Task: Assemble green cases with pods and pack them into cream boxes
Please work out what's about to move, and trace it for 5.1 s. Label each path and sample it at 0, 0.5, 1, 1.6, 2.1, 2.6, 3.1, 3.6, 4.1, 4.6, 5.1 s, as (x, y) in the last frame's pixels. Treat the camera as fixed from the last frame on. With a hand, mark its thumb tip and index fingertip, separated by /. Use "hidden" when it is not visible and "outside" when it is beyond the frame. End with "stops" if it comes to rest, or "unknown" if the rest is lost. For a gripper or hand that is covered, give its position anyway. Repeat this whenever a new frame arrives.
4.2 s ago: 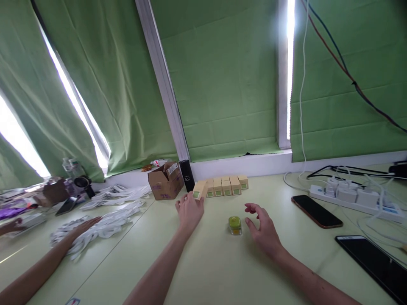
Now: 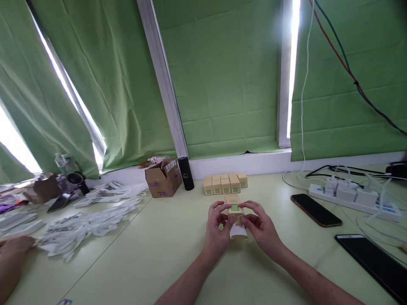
small cream cardboard box: (236, 216) (237, 215) (237, 213) (233, 211) (232, 211) (233, 210) (233, 210) (232, 200) (224, 202) (217, 207) (224, 217)
left hand: (233, 217)/(230, 208) (234, 220)/(232, 206) (241, 228)/(232, 202) (231, 218)/(226, 204) (231, 217)/(226, 206) unknown
right hand: (242, 217)/(239, 208) (243, 215)/(240, 207) (244, 214)/(241, 206) (243, 219)/(237, 208) (241, 222)/(236, 210) (241, 220)/(237, 209) (242, 218)/(236, 212) (242, 219)/(237, 206) (241, 231)/(237, 204) (242, 228)/(235, 209) (247, 228)/(240, 213)

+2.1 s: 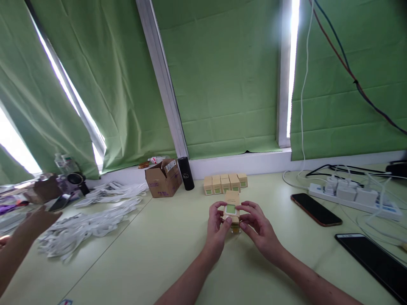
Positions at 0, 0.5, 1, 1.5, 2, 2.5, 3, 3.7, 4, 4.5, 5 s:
small cream cardboard box: (232, 211) (233, 210) (233, 209) (232, 199) (224, 202) (217, 207) (225, 217) (228, 218) (230, 220) (239, 232) (240, 229)
green case with clear cover: (235, 229) (235, 229) (235, 229) (235, 229) (235, 229) (235, 229) (240, 222) (244, 220) (249, 208) (242, 209) (247, 207)
right hand: (241, 222)/(236, 210) (241, 220)/(237, 209) (242, 218)/(237, 212) (242, 219)/(237, 206) (241, 230)/(237, 204) (242, 228)/(235, 209) (247, 228)/(240, 212) (249, 224)/(243, 210) (249, 211)/(250, 200) (250, 214)/(250, 202) (251, 210)/(253, 201)

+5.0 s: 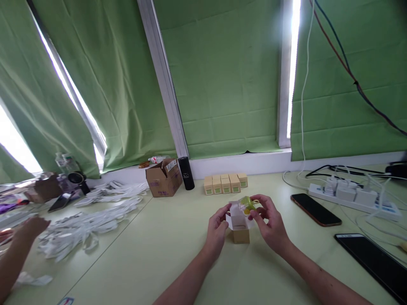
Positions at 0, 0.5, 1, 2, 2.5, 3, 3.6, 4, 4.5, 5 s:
green case with clear cover: (247, 206) (246, 209) (241, 219) (238, 223) (239, 226) (238, 226) (238, 226) (238, 226) (238, 226) hidden
right hand: (251, 209)/(253, 201) (248, 214)/(248, 204) (246, 225)/(242, 216) (242, 217)/(240, 222) (240, 219)/(238, 227) (247, 210)/(240, 212) (248, 212)/(247, 207) (246, 214)/(246, 207) (244, 217)/(244, 208) (240, 219)/(242, 209)

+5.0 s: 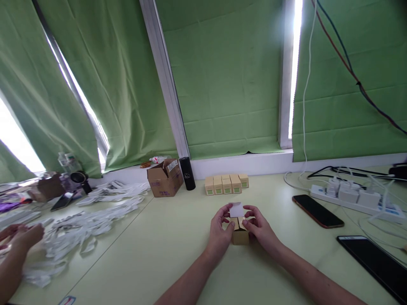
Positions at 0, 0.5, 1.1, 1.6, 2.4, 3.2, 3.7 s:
left hand: (235, 223)/(232, 206) (235, 222)/(231, 213) (234, 223)/(232, 218) (229, 223)/(232, 220) (233, 231)/(237, 232) (225, 223)/(231, 218) (224, 222)/(229, 215)
right hand: (242, 220)/(244, 210) (241, 220)/(242, 210) (246, 219)/(243, 216) (245, 223)/(245, 226) (248, 229)/(246, 234) (250, 231)/(245, 223) (252, 223)/(247, 215)

